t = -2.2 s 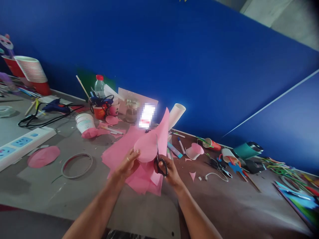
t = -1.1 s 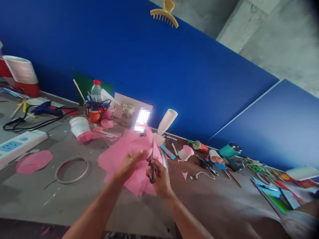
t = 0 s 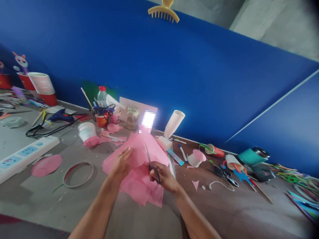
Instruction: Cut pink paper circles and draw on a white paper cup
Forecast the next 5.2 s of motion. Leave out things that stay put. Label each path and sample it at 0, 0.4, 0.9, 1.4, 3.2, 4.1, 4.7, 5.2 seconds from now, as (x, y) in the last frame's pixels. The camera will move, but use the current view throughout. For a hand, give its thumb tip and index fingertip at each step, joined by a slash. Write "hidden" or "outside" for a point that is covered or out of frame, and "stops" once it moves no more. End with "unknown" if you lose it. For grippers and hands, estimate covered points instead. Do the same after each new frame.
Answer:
black-handled scissors: (152, 167) (185, 155) (208, 148) (196, 174) (169, 192) (165, 185) (165, 182) (162, 177)
pink paper sheet: (152, 156) (152, 164) (158, 179) (156, 194) (163, 187) (172, 184) (173, 182) (174, 180)
pink paper circle: (137, 156) (139, 159) (142, 195) hidden (145, 168) (152, 163) stops
left hand: (134, 148)/(133, 148) (136, 150)/(139, 151) (147, 178)/(151, 181) unknown
right hand: (147, 169)/(146, 170) (181, 161)/(175, 157) (193, 162)/(187, 139) (197, 184)/(190, 172) (174, 191)/(163, 201) (168, 185)/(159, 187) (166, 180)/(158, 184) (162, 173)/(157, 181)

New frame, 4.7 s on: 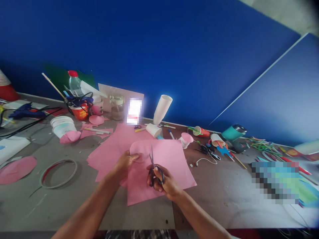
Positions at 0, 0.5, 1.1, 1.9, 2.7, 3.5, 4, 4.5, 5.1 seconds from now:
black-handled scissors: (154, 167) (150, 163) stops
right hand: (155, 166)/(148, 170) (150, 160)/(147, 167) (150, 160)/(148, 169) stops

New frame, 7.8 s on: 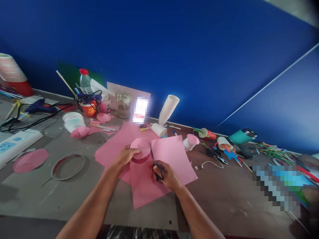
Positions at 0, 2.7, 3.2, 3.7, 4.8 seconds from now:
pink paper sheet: (163, 167) (160, 179) stops

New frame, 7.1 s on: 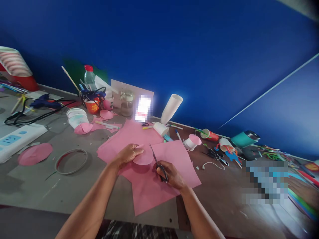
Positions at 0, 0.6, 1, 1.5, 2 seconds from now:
black-handled scissors: (158, 165) (157, 165) (158, 165) (162, 162) (166, 157)
pink paper circle: (143, 155) (143, 155) (142, 155) (142, 149) (141, 143)
left hand: (145, 151)/(143, 155) (145, 151)/(144, 155) (145, 151)/(143, 156) (142, 144)/(142, 148) (138, 139)/(141, 138)
right hand: (156, 168)/(156, 173) (156, 168)/(156, 173) (155, 170)/(156, 174) (160, 163)/(157, 165) (162, 158)/(160, 153)

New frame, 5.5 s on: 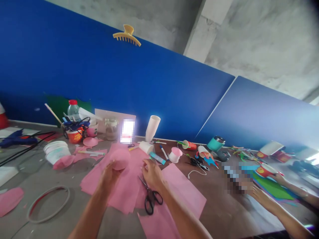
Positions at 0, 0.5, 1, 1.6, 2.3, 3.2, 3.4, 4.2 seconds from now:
pink paper circle: (120, 158) (132, 167) (126, 160) (120, 158) (118, 158) (115, 156) stops
short white paper cup: (147, 147) (147, 147) (147, 147) (147, 147) (142, 147) (130, 164) (123, 174) (131, 170)
left hand: (117, 160)/(119, 154) (134, 164)/(133, 162) (125, 160)/(121, 165) (122, 162)/(114, 154) (120, 162)/(112, 156) (114, 161)/(113, 158) stops
right hand: (142, 167)/(140, 162) (137, 165)/(136, 166) (148, 157)/(146, 157) (146, 157)/(146, 154) (148, 148)/(148, 145) (135, 164)/(133, 165) (131, 167)/(129, 167) (145, 171)/(142, 170)

